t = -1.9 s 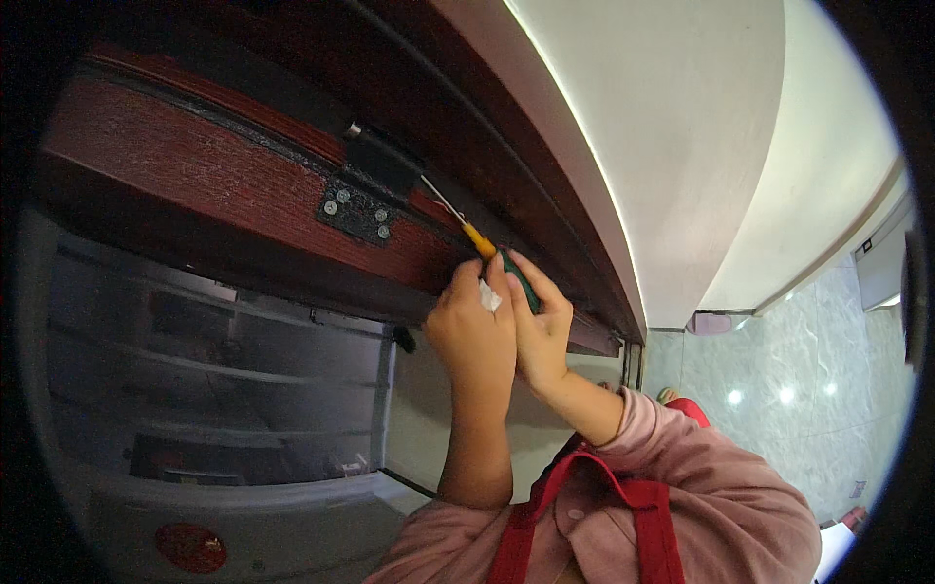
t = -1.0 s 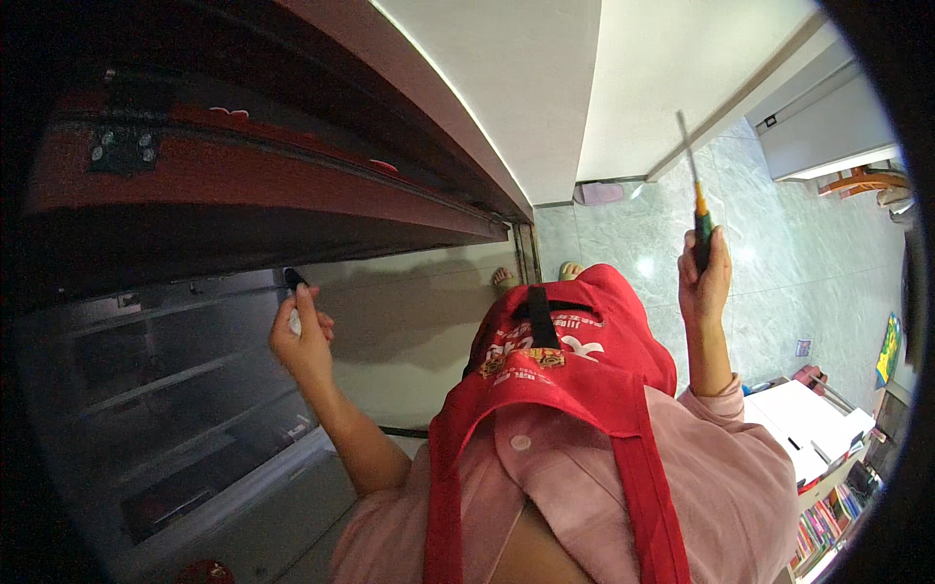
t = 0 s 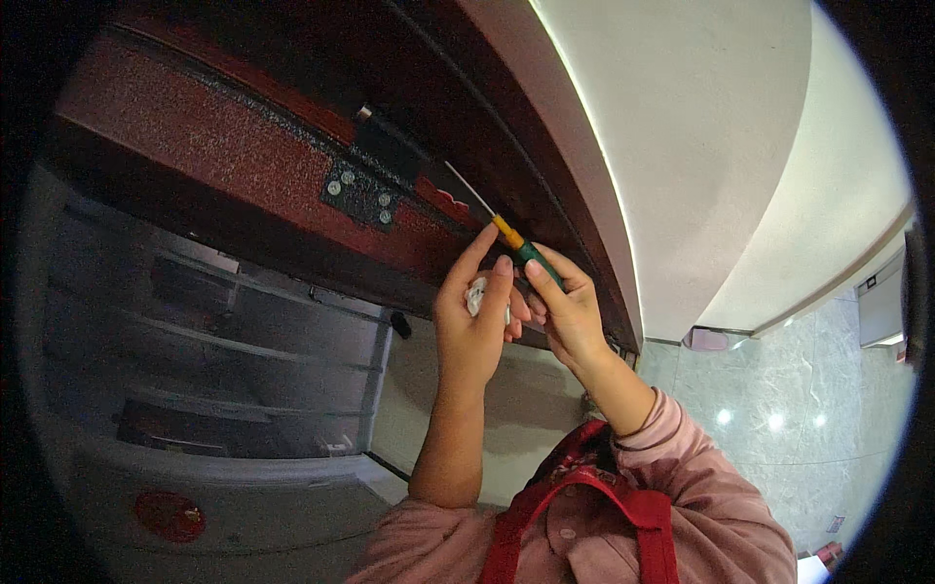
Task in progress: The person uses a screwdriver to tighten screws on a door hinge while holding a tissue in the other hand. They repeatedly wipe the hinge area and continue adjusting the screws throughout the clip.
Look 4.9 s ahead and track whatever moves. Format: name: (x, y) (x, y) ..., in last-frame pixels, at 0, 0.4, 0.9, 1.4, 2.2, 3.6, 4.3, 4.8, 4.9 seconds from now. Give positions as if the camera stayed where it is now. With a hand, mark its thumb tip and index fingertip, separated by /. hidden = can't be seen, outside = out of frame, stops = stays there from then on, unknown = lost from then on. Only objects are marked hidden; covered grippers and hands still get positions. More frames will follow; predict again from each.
green and yellow screwdriver: (507, 232) (492, 229) (481, 232) (474, 223) (511, 246) (500, 176) (496, 153) (483, 155) (489, 147)
crumpled white tissue: (479, 296) (460, 305) (462, 319) (477, 289) (508, 288) (456, 268) (469, 262) (484, 247) (490, 249)
left hand: (505, 261)/(500, 231) (490, 273)/(475, 236) (492, 287)/(478, 251) (480, 255)/(467, 244) (518, 260)/(513, 274) (410, 222)/(418, 196) (417, 215)/(426, 179) (432, 204)/(428, 194) (442, 200)/(436, 187)
right hand: (531, 266)/(521, 248) (506, 265)/(505, 245) (498, 266)/(497, 242) (486, 261)/(492, 237) (538, 290)/(547, 265) (562, 216)/(555, 154) (579, 194)/(565, 115) (568, 206)/(540, 108) (583, 209)/(544, 102)

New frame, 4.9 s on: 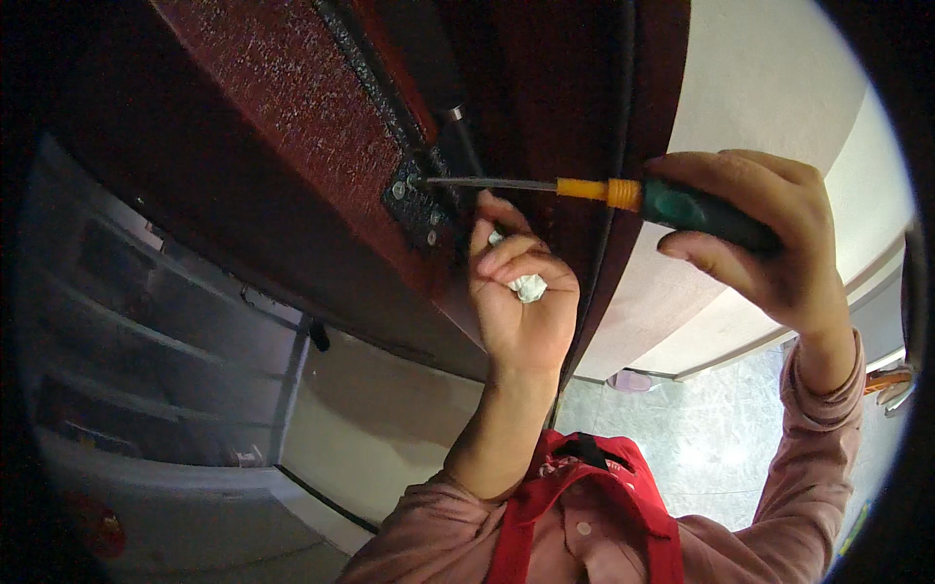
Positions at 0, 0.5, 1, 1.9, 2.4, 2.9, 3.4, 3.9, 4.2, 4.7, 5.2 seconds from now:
green and yellow screwdriver: (596, 190) (588, 175) (578, 182) (581, 185) (577, 211) (577, 197) (584, 201) (589, 195) (720, 302) (404, 258) (400, 258)
crumpled white tissue: (524, 285) (509, 282) (492, 270) (487, 264) (485, 263) (477, 262) (476, 265) (477, 262) (481, 272) (488, 279) (492, 282)
small silver screw: (415, 181) (396, 177) (391, 179) (395, 179) (400, 176) (399, 172) (405, 169) (406, 169) (405, 173) (423, 166) hidden
left hand: (477, 222)/(480, 206) (458, 220)/(467, 181) (443, 221)/(447, 186) (429, 218)/(459, 163) (429, 219)/(461, 163) (429, 214)/(467, 156) (432, 219)/(470, 159) (433, 219)/(474, 158) (433, 235)/(476, 169) (441, 240)/(470, 190) (442, 242)/(461, 205)
right hand: (674, 272)/(668, 170) (672, 250)/(647, 135) (681, 229)/(639, 179) (681, 226)/(688, 152) (642, 267)/(657, 198) (636, 241)/(666, 183) (637, 252)/(659, 198) (648, 230)/(654, 183) (617, 291)/(640, 234) (461, 219)/(423, 172) (468, 214)/(426, 176)

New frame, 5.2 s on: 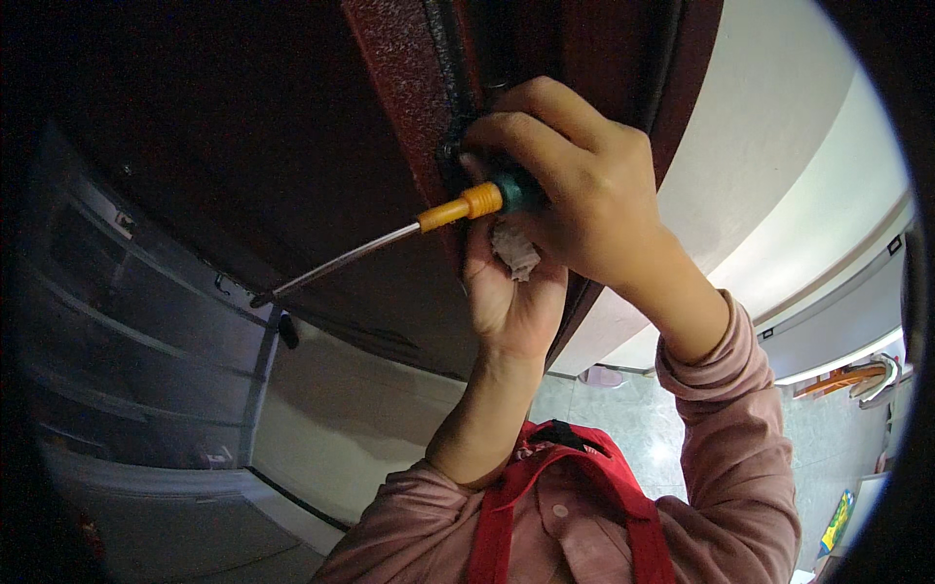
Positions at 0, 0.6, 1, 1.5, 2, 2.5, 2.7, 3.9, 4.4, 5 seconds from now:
green and yellow screwdriver: (446, 213) (447, 208) (453, 213) (455, 207) (442, 223) (433, 231) (431, 225) (715, 522) outside outside
crumpled white tissue: (514, 251) (520, 251) (522, 254) (525, 252) (518, 260) (511, 266) (507, 263) hidden hidden (409, 187)
left hand: (466, 212)/(488, 177) (471, 210)/(491, 172) (478, 211)/(499, 171) (479, 212)/(504, 169) (469, 221)/(486, 185) (465, 225)/(485, 187) (463, 224)/(484, 182) (397, 242)/(419, 199) unknown
right hand: (511, 178)/(487, 134) (520, 180)/(490, 128) (530, 188)/(494, 129) (520, 180)/(498, 130) (510, 198)/(483, 141) (510, 206)/(476, 147) (505, 200)/(473, 143) (699, 521)/(700, 519) outside outside

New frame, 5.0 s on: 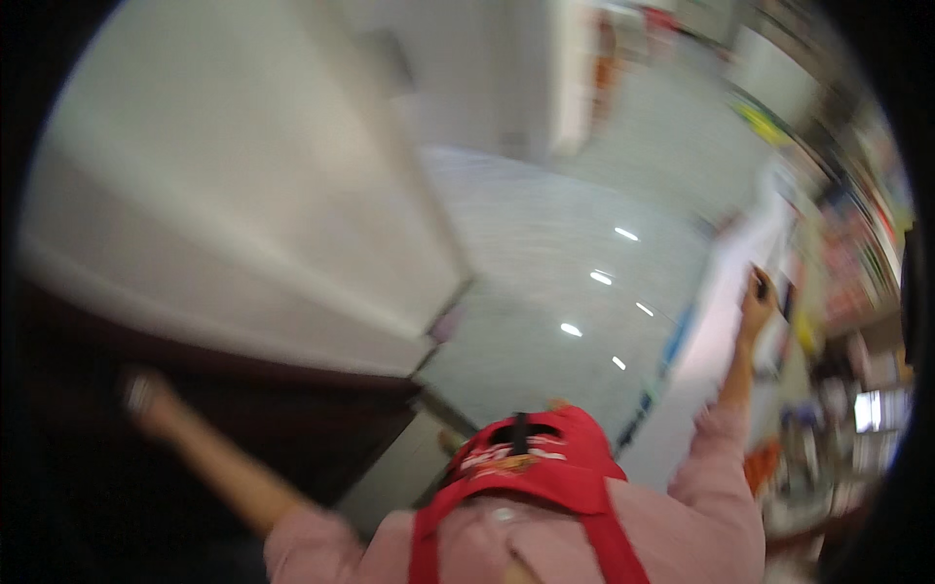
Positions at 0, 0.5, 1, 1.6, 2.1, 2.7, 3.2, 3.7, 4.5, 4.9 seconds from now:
green and yellow screwdriver: (761, 286) (136, 388) (144, 373) (144, 379) (143, 377) (138, 388) (134, 377) (147, 361) (145, 375) (143, 374)
crumpled white tissue: (139, 394) (156, 399) (161, 403) (174, 410) stops
small silver screw: hidden hidden (123, 402) (123, 402) (133, 417) (128, 423) (129, 415) (132, 409) stops
left hand: (111, 380)/(109, 368) (137, 401)/(128, 377) (143, 407)/(137, 378) (155, 414)/(146, 389) (156, 417)/(148, 390) (154, 418)/(142, 393) (157, 414)/(146, 391) stops
right hand: (751, 271)/(755, 265) (160, 399)/(132, 375) (155, 373)/(146, 357) (164, 370)/(137, 361) (149, 372)/(140, 357) (154, 367)/(123, 373) (149, 371)/(123, 360) (149, 355)/(142, 320) (151, 378)/(146, 361) (147, 365)/(138, 360)

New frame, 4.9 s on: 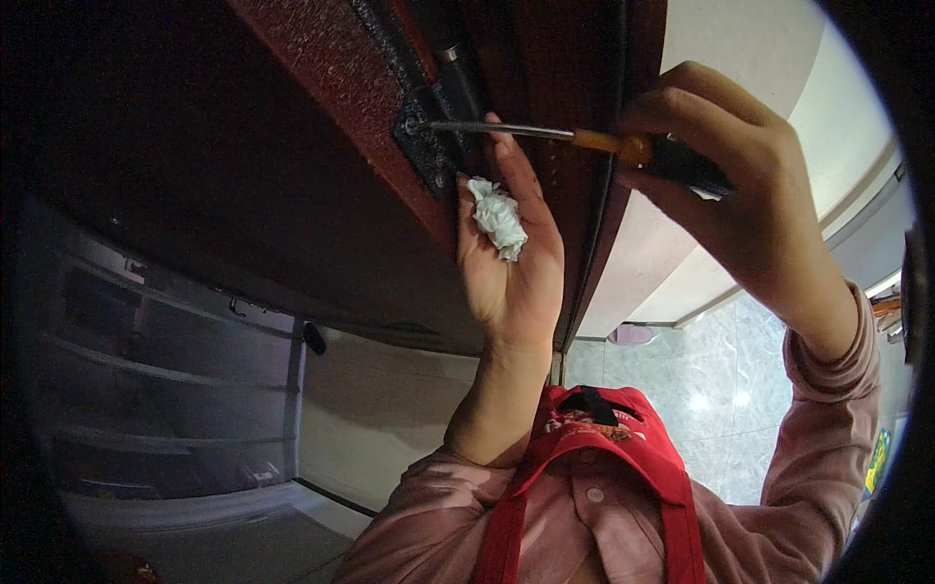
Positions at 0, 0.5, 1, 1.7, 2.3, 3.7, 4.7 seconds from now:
green and yellow screwdriver: (603, 143) (647, 157) (447, 103) (468, 108) (463, 106) (465, 116) (574, 129)
crumpled white tissue: (498, 219) (495, 221) (497, 225) (498, 231) hidden (490, 236) (495, 219)
small silver screw: (413, 126) (407, 129) (411, 130) (416, 132) (409, 133) (409, 137) (482, 129)
left hand: (459, 181)/(484, 128) (456, 181)/(481, 130) (452, 191)/(480, 147) (465, 189)/(476, 181) unknown
right hand: (650, 156)/(641, 122) (623, 164)/(637, 129) (428, 138)/(445, 101) (440, 140)/(442, 101) (434, 142)/(433, 110) (424, 148)/(430, 117) (492, 145)/(496, 118)

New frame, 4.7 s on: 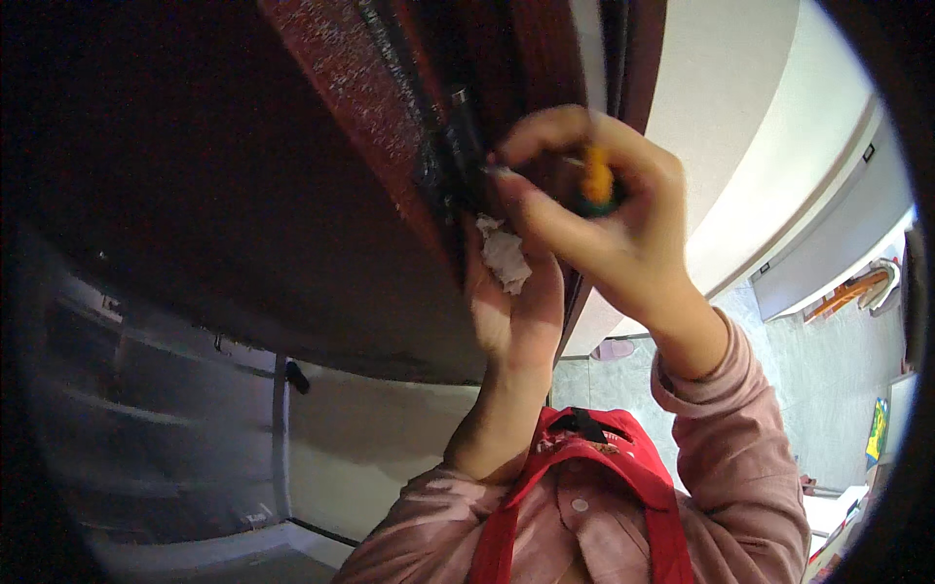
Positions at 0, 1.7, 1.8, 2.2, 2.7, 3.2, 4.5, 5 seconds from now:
green and yellow screwdriver: (596, 171) (799, 517) (812, 458) (617, 243) (612, 264) (614, 252) (622, 221) (626, 227)
crumpled white tissue: (503, 255) (406, 192) (470, 215) (537, 267) (537, 279) (541, 278) (545, 263) (540, 263)
small silver screw: hidden hidden hidden hidden (469, 239) (469, 239) (486, 224) (486, 229)
left hand: (465, 220)/(487, 174) (390, 176)/(390, 153) (434, 205)/(438, 171) (497, 244)/(517, 189) (486, 254)/(496, 211) (495, 253)/(505, 200) (503, 242)/(516, 183) (507, 243)/(504, 181)
right hand: (518, 187)/(522, 160) (811, 508)/(811, 501) (816, 441)/(814, 432) (608, 309)/(616, 237) (644, 297)/(637, 245) (648, 278)/(635, 235) (661, 219)/(682, 219) (673, 241)/(689, 219)

